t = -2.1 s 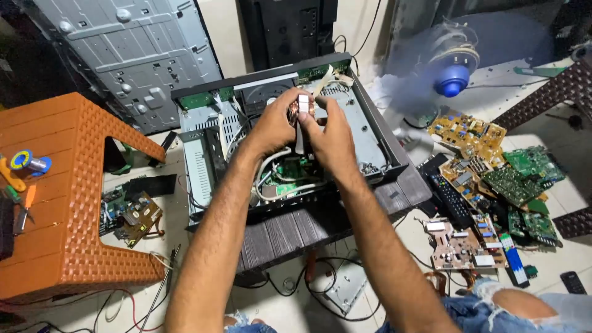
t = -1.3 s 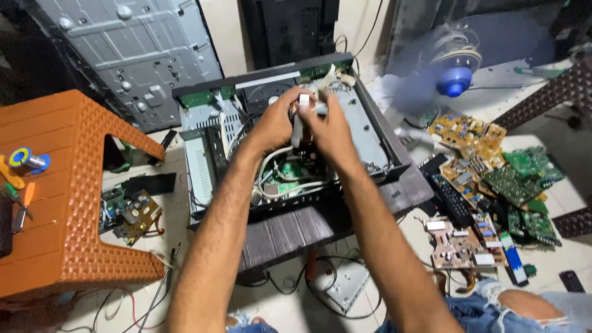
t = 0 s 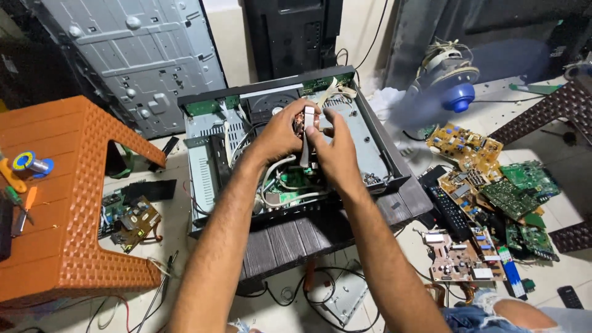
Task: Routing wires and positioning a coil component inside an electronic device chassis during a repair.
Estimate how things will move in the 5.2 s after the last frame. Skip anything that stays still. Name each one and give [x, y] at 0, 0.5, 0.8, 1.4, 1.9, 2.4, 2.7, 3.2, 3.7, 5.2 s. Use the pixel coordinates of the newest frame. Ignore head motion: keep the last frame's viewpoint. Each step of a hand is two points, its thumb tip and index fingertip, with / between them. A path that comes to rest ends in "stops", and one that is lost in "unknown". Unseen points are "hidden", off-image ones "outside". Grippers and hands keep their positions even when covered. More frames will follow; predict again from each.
grey sandpaper strip: [305, 151] [307, 127] [304, 139] [305, 148] [306, 130] [305, 131] [306, 123] [302, 148] [304, 123] [303, 128]
right hand: [307, 129]/[325, 108] [311, 105]/[330, 83] [304, 116]/[325, 95] [305, 122]/[320, 100] [309, 105]/[329, 85] [309, 107]/[328, 86] [310, 99]/[330, 80] [306, 121]/[323, 101] [307, 98]/[328, 79] [310, 102]/[321, 79]

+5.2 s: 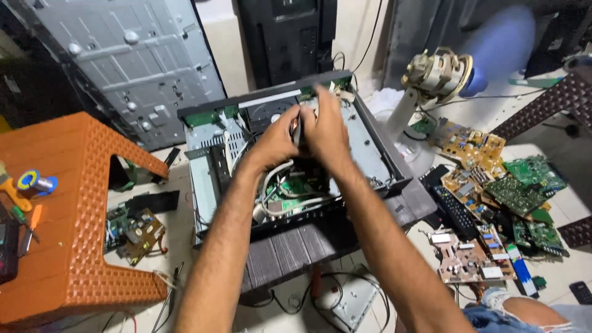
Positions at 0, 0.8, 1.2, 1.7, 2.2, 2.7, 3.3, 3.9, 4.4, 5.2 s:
grey sandpaper strip: [299, 132] [301, 153] [298, 152] [294, 126] [313, 109] [333, 112] [330, 117] [307, 110] [296, 123] [299, 121]
left hand: [312, 157]/[304, 113] [313, 148]/[310, 110] [312, 153]/[310, 114] [313, 156]/[306, 112] [315, 159]/[310, 117] [316, 136]/[314, 120] [311, 153]/[301, 107] [311, 152]/[300, 107] [308, 153]/[298, 116] [305, 153]/[304, 113]
right hand: [304, 107]/[314, 83] [305, 131]/[315, 107] [301, 128]/[311, 104] [296, 101]/[312, 75] [311, 101]/[310, 105] [351, 100]/[347, 106] [334, 106]/[337, 107] [295, 119]/[303, 107] [291, 103]/[315, 90] [290, 120]/[311, 128]

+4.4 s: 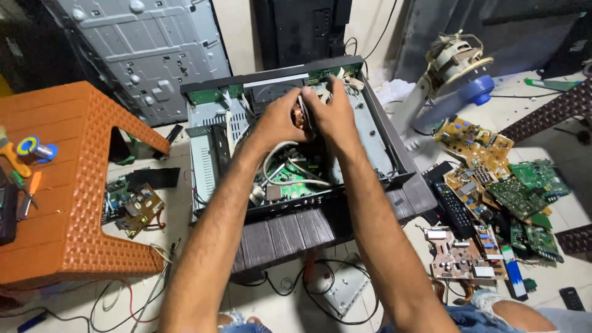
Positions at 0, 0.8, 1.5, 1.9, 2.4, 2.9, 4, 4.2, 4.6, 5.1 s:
grey sandpaper strip: [306, 109] [309, 107] [306, 107] [305, 138] [306, 115] [308, 107] [298, 128] [297, 129] [293, 130] [302, 125]
left hand: [316, 141]/[308, 102] [313, 140]/[315, 99] [310, 143]/[311, 104] [315, 142]/[314, 100] [317, 143]/[312, 105] [317, 144]/[313, 102] [310, 143]/[311, 103] [309, 140]/[308, 106] [304, 132]/[310, 106] [307, 141]/[312, 104]
right hand: [302, 88]/[328, 76] [301, 105]/[321, 115] [303, 94]/[315, 92] [302, 111]/[320, 101] [307, 94]/[321, 88] [310, 84]/[320, 75] [299, 103]/[314, 90] [298, 97]/[318, 79] [301, 105]/[315, 86] [310, 99]/[319, 83]

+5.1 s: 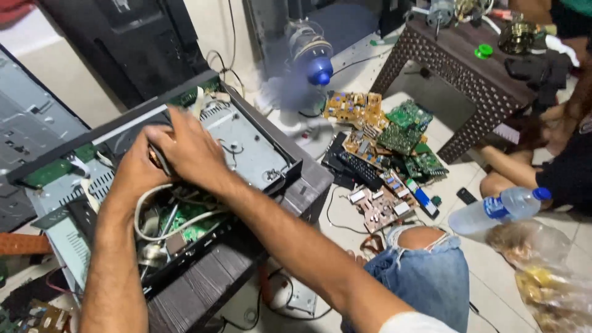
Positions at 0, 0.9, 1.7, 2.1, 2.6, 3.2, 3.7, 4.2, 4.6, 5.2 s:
copper wire coil with metal core: [157, 154] [164, 145] [164, 153] [164, 150] [170, 143] [168, 147] [171, 143] [172, 153] stops
grey sandpaper strip: [164, 159] [174, 173] [167, 154] [161, 139] [181, 167] [168, 138] [182, 169] [170, 129] [171, 139] [184, 180]
left hand: [182, 172]/[169, 133] [188, 167]/[171, 132] [195, 170]/[175, 135] [192, 172]/[172, 136] [190, 166]/[174, 127] [198, 169]/[170, 124] [194, 167]/[176, 130] [196, 168]/[178, 130] [199, 169]/[179, 130] [190, 172]/[179, 134]
right hand: [154, 132]/[164, 111] [153, 155]/[172, 129] [145, 131]/[166, 112] [144, 121]/[158, 97] [163, 150]/[175, 121] [156, 121]/[167, 95] [168, 149]/[181, 125] [157, 121]/[174, 103] [156, 115]/[170, 97] [164, 153]/[182, 127]

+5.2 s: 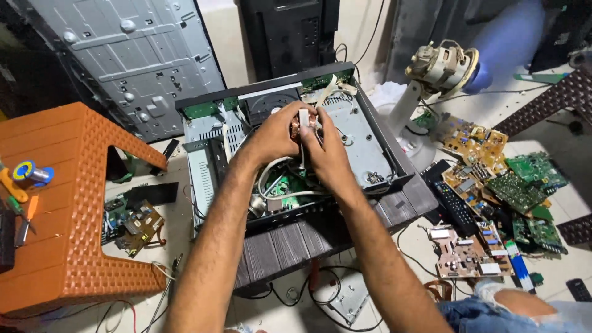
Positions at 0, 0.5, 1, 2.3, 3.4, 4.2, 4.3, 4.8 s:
copper wire coil with metal core: [304, 125] [297, 123] [296, 122] [292, 130] [290, 131] [297, 129] stops
grey sandpaper strip: [303, 155] [300, 124] [300, 136] [300, 129] [300, 117] [309, 104] [316, 115] [328, 103]
left hand: [309, 150]/[313, 113] [309, 149]/[308, 109] [311, 147]/[310, 110] [313, 155]/[307, 118] [304, 152]/[301, 118] [307, 159]/[305, 115] [306, 158]/[308, 116] [308, 153]/[306, 111]
right hand: [302, 126]/[318, 108] [299, 95]/[318, 77] [296, 108]/[313, 88] [294, 106]/[318, 84] [293, 105]/[307, 88] [307, 95]/[313, 106] [318, 100]/[320, 112] [327, 95]/[331, 96]

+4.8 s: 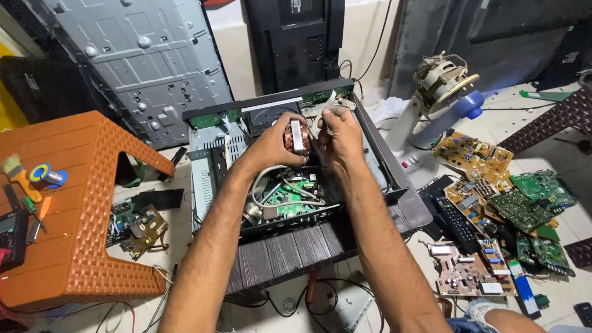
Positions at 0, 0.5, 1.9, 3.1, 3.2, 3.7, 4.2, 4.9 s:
grey sandpaper strip: [327, 117] [308, 107] [314, 117] [300, 133] [295, 129] [296, 144] [298, 146] [295, 140]
left hand: [308, 164]/[306, 124] [309, 162]/[305, 122] [307, 162]/[299, 120] [306, 159]/[304, 130] [309, 159]/[302, 131] [302, 157]/[306, 120] [302, 162]/[306, 122] [300, 153]/[306, 127]
right hand: [326, 109]/[330, 110] [318, 113]/[316, 98] [308, 122]/[309, 117] [294, 146]/[289, 133] [296, 137]/[291, 126] [294, 158]/[290, 145] [293, 156]/[290, 142] [288, 154]/[288, 138]

